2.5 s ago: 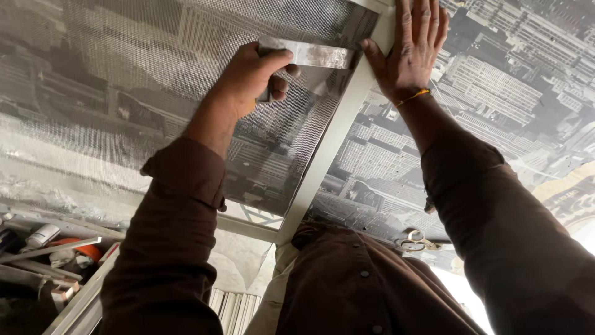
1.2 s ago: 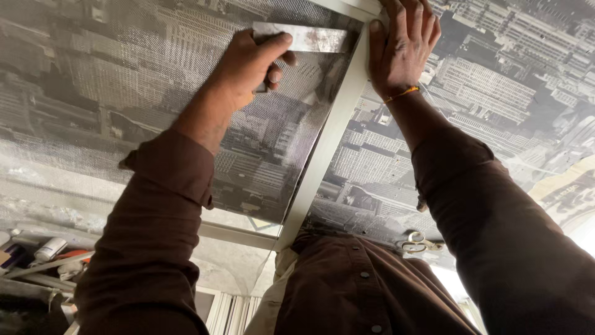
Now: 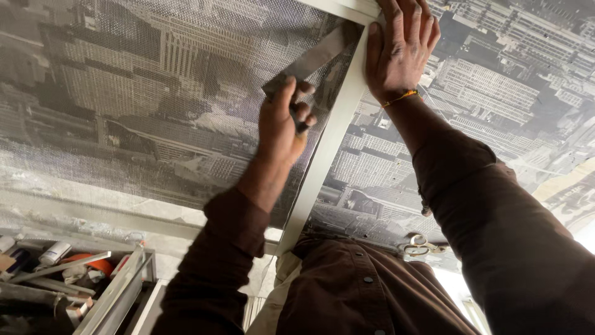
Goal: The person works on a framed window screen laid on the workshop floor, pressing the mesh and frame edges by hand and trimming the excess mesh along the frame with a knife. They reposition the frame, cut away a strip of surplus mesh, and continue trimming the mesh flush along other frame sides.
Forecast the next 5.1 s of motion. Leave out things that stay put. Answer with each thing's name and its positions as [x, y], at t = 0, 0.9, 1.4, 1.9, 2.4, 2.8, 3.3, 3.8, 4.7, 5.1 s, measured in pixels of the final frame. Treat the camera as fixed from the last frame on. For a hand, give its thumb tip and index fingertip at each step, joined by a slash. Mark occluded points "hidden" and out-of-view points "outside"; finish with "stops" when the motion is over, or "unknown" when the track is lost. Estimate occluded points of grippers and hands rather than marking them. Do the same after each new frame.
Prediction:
metal try square: [296, 71] [297, 44] outside outside outside outside [273, 53] [279, 65] [254, 120] [259, 120]
left hand: [291, 80]/[298, 82] [291, 61]/[297, 66] outside/[297, 8] outside outside [280, 7]/[288, 15] [262, 52]/[266, 65] [276, 74]/[282, 83] [245, 123]/[250, 135] [252, 123]/[254, 135]
right hand: [380, 25]/outside [395, 0]/outside outside outside outside outside outside outside [360, 48]/[395, 7] [355, 61]/[385, 19]

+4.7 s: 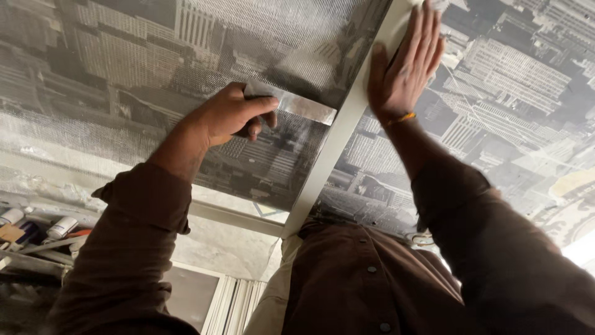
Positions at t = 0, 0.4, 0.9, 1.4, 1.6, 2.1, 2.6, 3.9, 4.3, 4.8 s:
metal try square: [281, 100] [285, 101] [287, 99] [303, 136] [293, 95] [321, 122] [279, 169] [275, 144] [283, 125] [259, 164]
left hand: [273, 103]/[275, 114] [279, 104]/[279, 115] [280, 102]/[276, 111] [310, 144]/[308, 159] [288, 104]/[287, 119] [325, 133]/[321, 150] [270, 177]/[272, 184] [273, 157]/[274, 167] [286, 135]/[282, 141] [253, 170]/[257, 175]
right hand: [383, 42]/[420, 5] [377, 53]/[410, 17] [376, 51]/[409, 15] [377, 53]/[407, 14] stops

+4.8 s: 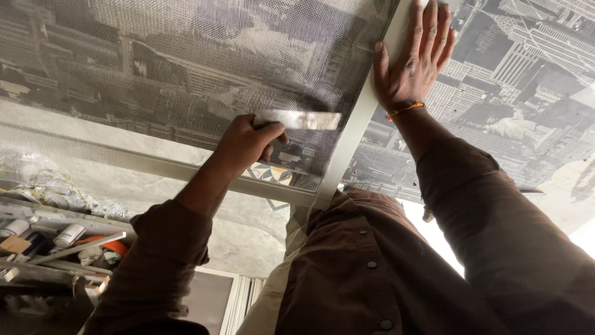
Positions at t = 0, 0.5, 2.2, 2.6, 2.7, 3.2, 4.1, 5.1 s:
metal try square: [286, 119] [286, 127] [279, 155] [279, 156] [279, 155] [292, 173] [266, 182] [271, 187]
left hand: [281, 126]/[284, 133] [282, 132]/[281, 142] [275, 161]/[275, 172] [274, 159]/[275, 167] [273, 159]/[275, 165] [293, 182]/[297, 180] [261, 189]/[265, 195] [265, 192]/[266, 193]
right hand: [380, 42]/[421, 2] [379, 44]/[420, 8] [381, 44]/[419, 10] [374, 67]/[404, 36] [360, 85]/[391, 55] [343, 103]/[375, 72] [333, 171]/[361, 144] [314, 208]/[325, 197]

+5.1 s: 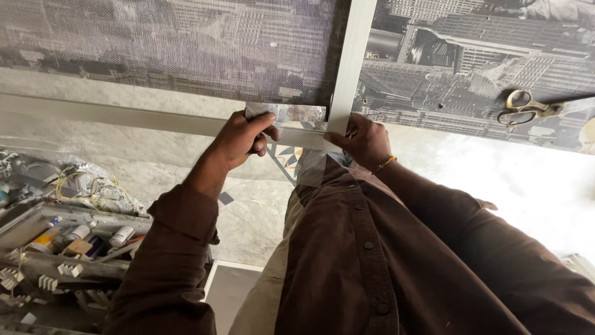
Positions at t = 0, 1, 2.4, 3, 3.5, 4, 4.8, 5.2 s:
metal try square: [276, 113] [285, 101] outside outside outside [472, 1] outside outside
left hand: [270, 117]/[273, 122] [287, 111]/[290, 118] outside outside outside [507, 73]/[492, 27] [404, 174]/[384, 159] [405, 170]/[386, 155]
right hand: [328, 137]/[341, 128] [331, 136]/[339, 129] outside outside outside [480, 60]/[475, 39] [522, 105]/[528, 73] [513, 114]/[517, 76]

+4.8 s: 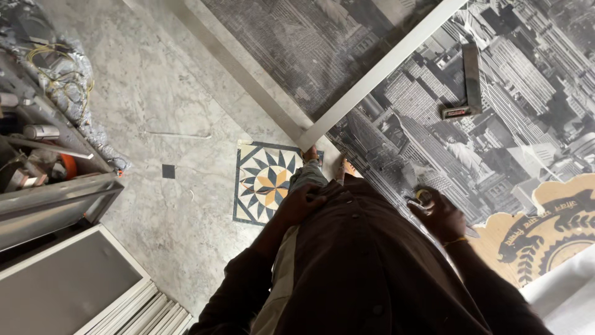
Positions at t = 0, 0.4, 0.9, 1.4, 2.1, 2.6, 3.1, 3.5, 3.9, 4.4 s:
brass-handled scissors: [430, 201] [430, 201] [430, 201] [430, 195] [338, 165] [337, 154] [334, 153] [340, 148] [340, 144] [328, 144]
left hand: [326, 199]/[320, 187] [329, 197]/[323, 185] [330, 203]/[324, 190] [338, 202]/[333, 189] [346, 161]/[343, 155] [344, 152]/[346, 150] [305, 129]/[297, 135] [302, 129]/[299, 132] [299, 128]/[301, 135] [300, 130]/[302, 135]
right hand: [414, 204]/[425, 187] [408, 211]/[420, 189] [429, 205]/[446, 187] [416, 197]/[425, 191] [367, 187]/[362, 180] [351, 176]/[337, 170] [350, 165]/[340, 169] [354, 156]/[341, 164] [356, 154]/[342, 160] [342, 157]/[332, 162]

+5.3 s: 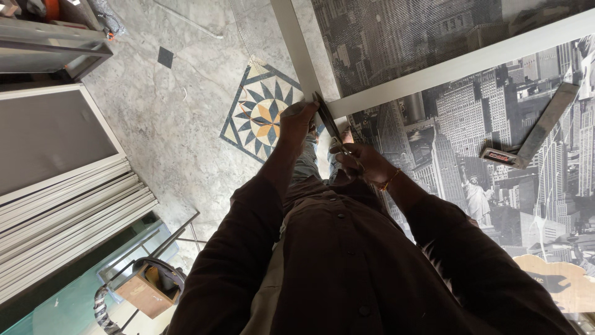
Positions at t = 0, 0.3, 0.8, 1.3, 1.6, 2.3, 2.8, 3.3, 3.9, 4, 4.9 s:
brass-handled scissors: [334, 133] [333, 133] [329, 124] [329, 123] [326, 121] [321, 110] [316, 92] [310, 86] [306, 81] [304, 75] [299, 56]
left hand: [316, 104]/[316, 110] [315, 104]/[315, 112] [316, 103]/[314, 112] [316, 102]/[314, 111] [314, 103]/[313, 110] [311, 106]/[308, 113] [305, 108]/[304, 115] [291, 107]/[289, 115] [284, 106]/[285, 113] [284, 108]/[286, 114] [256, 100]/[259, 108]
right hand: [338, 156]/[332, 155] [334, 158]/[331, 157] [331, 143]/[328, 152] [328, 145]/[331, 154] [327, 143]/[328, 152] [318, 132]/[323, 140] [311, 113]/[319, 124] [302, 108]/[314, 116] [302, 97]/[315, 117] [300, 92]/[312, 111] [292, 76]/[307, 89]

